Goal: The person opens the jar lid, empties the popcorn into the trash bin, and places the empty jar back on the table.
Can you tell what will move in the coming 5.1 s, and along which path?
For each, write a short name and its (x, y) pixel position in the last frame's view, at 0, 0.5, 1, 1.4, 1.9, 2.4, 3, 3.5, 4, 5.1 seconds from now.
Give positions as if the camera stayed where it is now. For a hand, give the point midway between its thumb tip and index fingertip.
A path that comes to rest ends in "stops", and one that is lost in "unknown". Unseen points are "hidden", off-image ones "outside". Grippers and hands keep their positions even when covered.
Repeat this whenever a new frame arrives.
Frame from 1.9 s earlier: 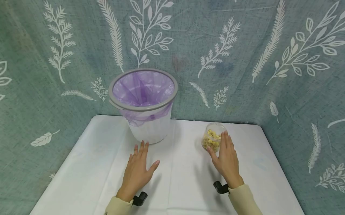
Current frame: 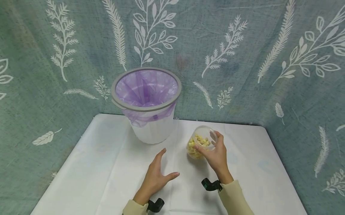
clear plastic jar: (200, 145) (181, 155) (181, 157) (182, 157) (182, 165) (181, 158) (183, 159) (183, 166) (179, 156) (183, 164)
clear round jar lid: (205, 137) (187, 148) (187, 150) (188, 151) (189, 156) (186, 149) (189, 150) (188, 156) (183, 147) (187, 155)
yellow popcorn: (198, 146) (178, 157) (178, 159) (178, 160) (180, 167) (178, 161) (180, 162) (181, 167) (177, 159) (180, 166)
left hand: (165, 160) (172, 158) (174, 158) (176, 159) (176, 166) (175, 159) (177, 160) (176, 167) (173, 158) (176, 165)
right hand: (198, 138) (179, 147) (179, 148) (180, 149) (182, 155) (184, 149) (186, 149) (187, 153) (187, 147) (185, 153)

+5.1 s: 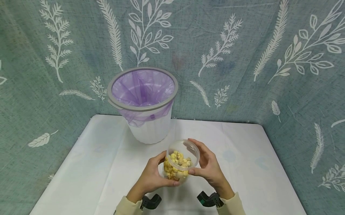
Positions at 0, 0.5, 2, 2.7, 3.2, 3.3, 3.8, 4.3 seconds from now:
clear plastic jar: (180, 164) (179, 164) (180, 165) (183, 173) (177, 171) (176, 170) (172, 170) (169, 170)
clear round jar lid: (183, 154) (182, 155) (183, 156) (186, 161) (208, 139) (212, 136) (217, 139) (216, 143)
yellow popcorn: (177, 165) (177, 165) (178, 168) (180, 175) (176, 172) (175, 171) (171, 171) (169, 172)
left hand: (173, 165) (171, 166) (173, 167) (173, 174) (168, 171) (167, 170) (163, 170) (162, 171)
right hand: (181, 153) (184, 152) (181, 153) (183, 156) (204, 140) (208, 137) (213, 138) (212, 142)

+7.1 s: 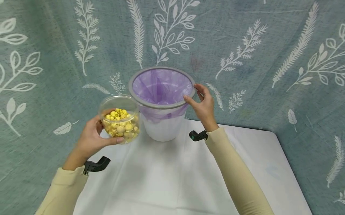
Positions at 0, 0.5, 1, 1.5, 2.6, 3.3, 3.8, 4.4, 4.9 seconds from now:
clear plastic jar: (120, 119) (111, 83) (128, 71) (143, 71) (151, 78) (152, 79) (152, 79) (154, 79) (155, 78)
yellow popcorn: (120, 124) (109, 89) (123, 73) (138, 72) (150, 80) (152, 82) stops
left hand: (115, 124) (104, 90) (120, 75) (133, 72) (141, 75) (143, 77) (141, 73) stops

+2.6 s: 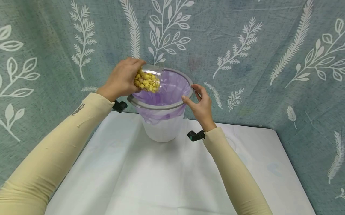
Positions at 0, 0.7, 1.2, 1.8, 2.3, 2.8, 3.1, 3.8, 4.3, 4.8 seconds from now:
clear plastic jar: (147, 79) (148, 80) (149, 81) (151, 81) (151, 79) (152, 79) (152, 79) (153, 78) stops
yellow popcorn: (147, 81) (148, 83) (149, 84) (149, 85) (149, 83) (149, 83) (149, 82) (150, 82) (151, 82) (153, 84)
left hand: (137, 77) (140, 78) (137, 75) (138, 75) (140, 74) (141, 73) (140, 72) (141, 70) (142, 72) (144, 73)

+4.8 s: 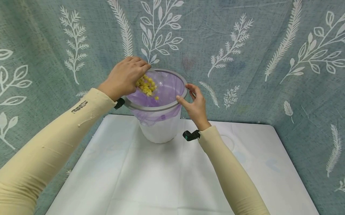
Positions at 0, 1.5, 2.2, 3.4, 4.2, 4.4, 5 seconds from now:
yellow popcorn: (146, 85) (147, 88) (160, 102) hidden hidden hidden hidden
left hand: (137, 75) (140, 73) (143, 72) (141, 82) stops

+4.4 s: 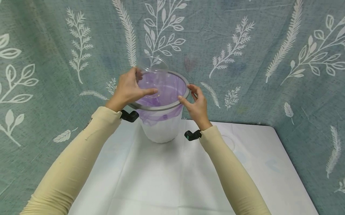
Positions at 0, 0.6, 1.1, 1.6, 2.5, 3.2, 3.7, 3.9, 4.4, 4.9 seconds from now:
clear plastic jar: (151, 78) (150, 78) (151, 79) (157, 84) (174, 140) (182, 173) (183, 175) stops
left hand: (144, 83) (144, 83) (145, 84) (152, 90) (168, 146) (175, 174) (176, 179) stops

